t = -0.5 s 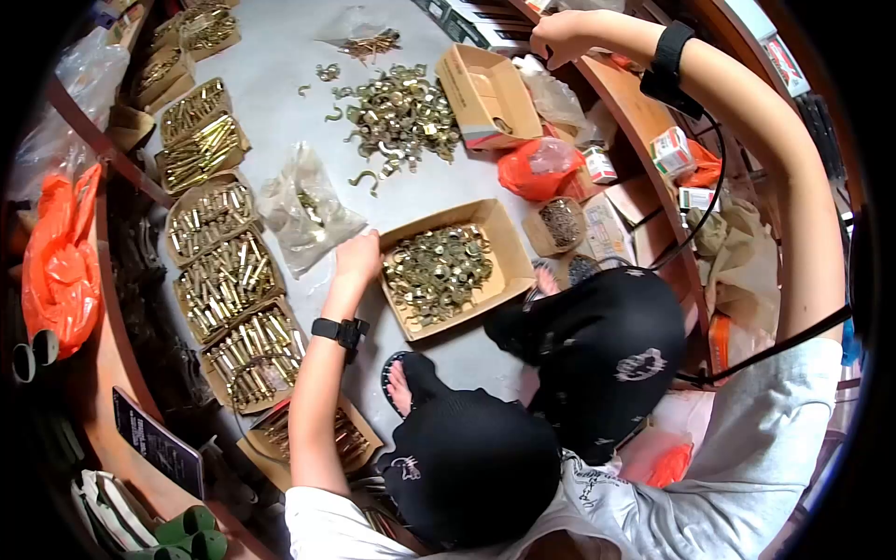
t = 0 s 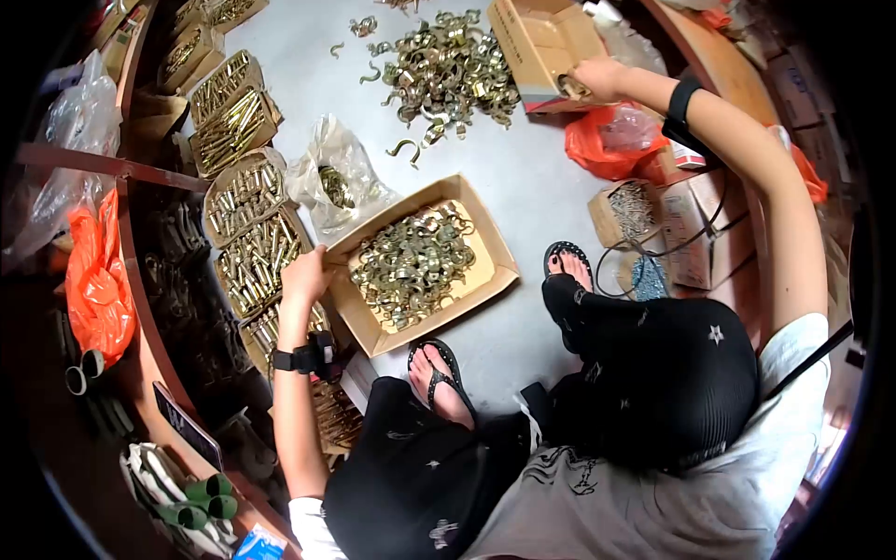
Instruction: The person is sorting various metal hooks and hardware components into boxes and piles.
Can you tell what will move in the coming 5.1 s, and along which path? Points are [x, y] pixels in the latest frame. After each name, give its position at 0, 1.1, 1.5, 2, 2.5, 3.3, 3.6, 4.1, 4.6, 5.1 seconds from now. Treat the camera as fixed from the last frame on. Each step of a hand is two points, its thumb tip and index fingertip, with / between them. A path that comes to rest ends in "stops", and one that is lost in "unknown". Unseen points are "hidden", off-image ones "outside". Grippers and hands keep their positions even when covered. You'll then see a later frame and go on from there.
cardboard box of small metal clamps: [417, 263] [416, 266] [414, 268] [393, 252] [392, 253] [413, 281] stops
nearly empty cardboard box: [549, 50] [559, 201] [555, 201] [532, 216] [534, 205] [508, 218] [508, 217] [515, 214] [513, 217] [503, 204]
brass U-shaped hook: hidden [551, 93] [551, 93] [551, 93] [551, 93] [551, 93] [551, 93] [549, 89] [539, 149] [495, 214]
brass U-shaped hook: hidden [547, 269] [529, 261] [511, 276] [516, 263] [505, 275] [503, 270] [499, 263] stops
left hand: [333, 271]/[325, 247] [431, 177]/[439, 164] [401, 180]/[412, 172] [346, 164]/[351, 157] [344, 201]/[338, 195] [368, 296]/[364, 300] [463, 219]/[444, 199] [516, 318]/[515, 268] [471, 269]/[474, 244] [459, 258]/[458, 237]
right hand: [582, 99]/[581, 83] [600, 289]/[596, 287] [578, 292]/[574, 290] [553, 303]/[551, 300] [554, 287]/[554, 285] [537, 300]/[534, 292] [533, 297]/[532, 291] [552, 81]/[559, 80] [562, 137]/[560, 133] [509, 198]/[510, 192]

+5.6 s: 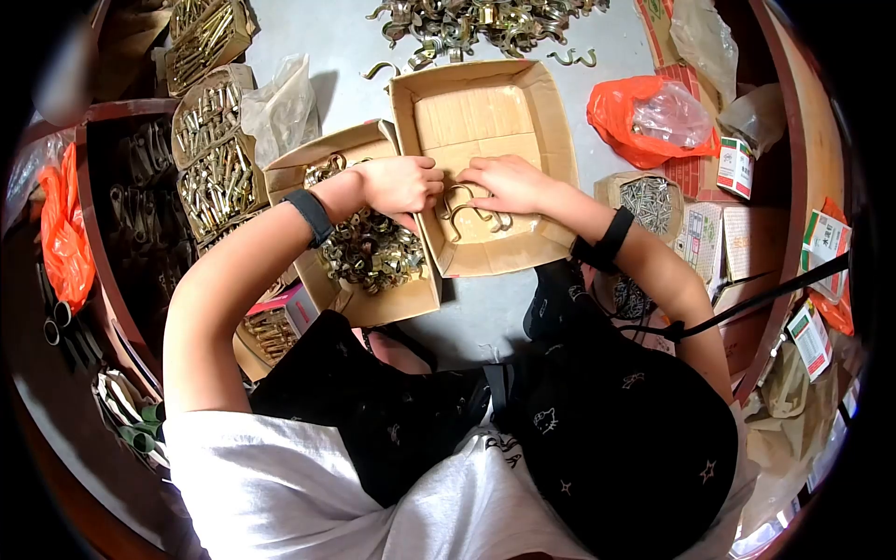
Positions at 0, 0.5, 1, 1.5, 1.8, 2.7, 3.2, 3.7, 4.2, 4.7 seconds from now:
brass U-shaped hook: [456, 196] [460, 228] [454, 212] [461, 214] [456, 199] [467, 190] [473, 168] [466, 176] [467, 176] [472, 169]
left hand: [410, 228]/[415, 193] [408, 226]/[418, 193] [407, 227]/[418, 192] [409, 229]/[418, 192] [408, 229]/[417, 191] [426, 245]/[447, 173] [447, 181]/[455, 151] [473, 229]/[474, 129] [470, 223]/[476, 140] [458, 212]/[463, 125]
right hand: [475, 190]/[467, 174] [473, 211]/[476, 205] [470, 203]/[469, 192] [471, 209]/[469, 196] [469, 189]/[469, 181] [483, 197]/[483, 174] [466, 192]/[466, 147] [452, 191]/[468, 184] [460, 174]/[452, 168] [457, 164]/[452, 156]

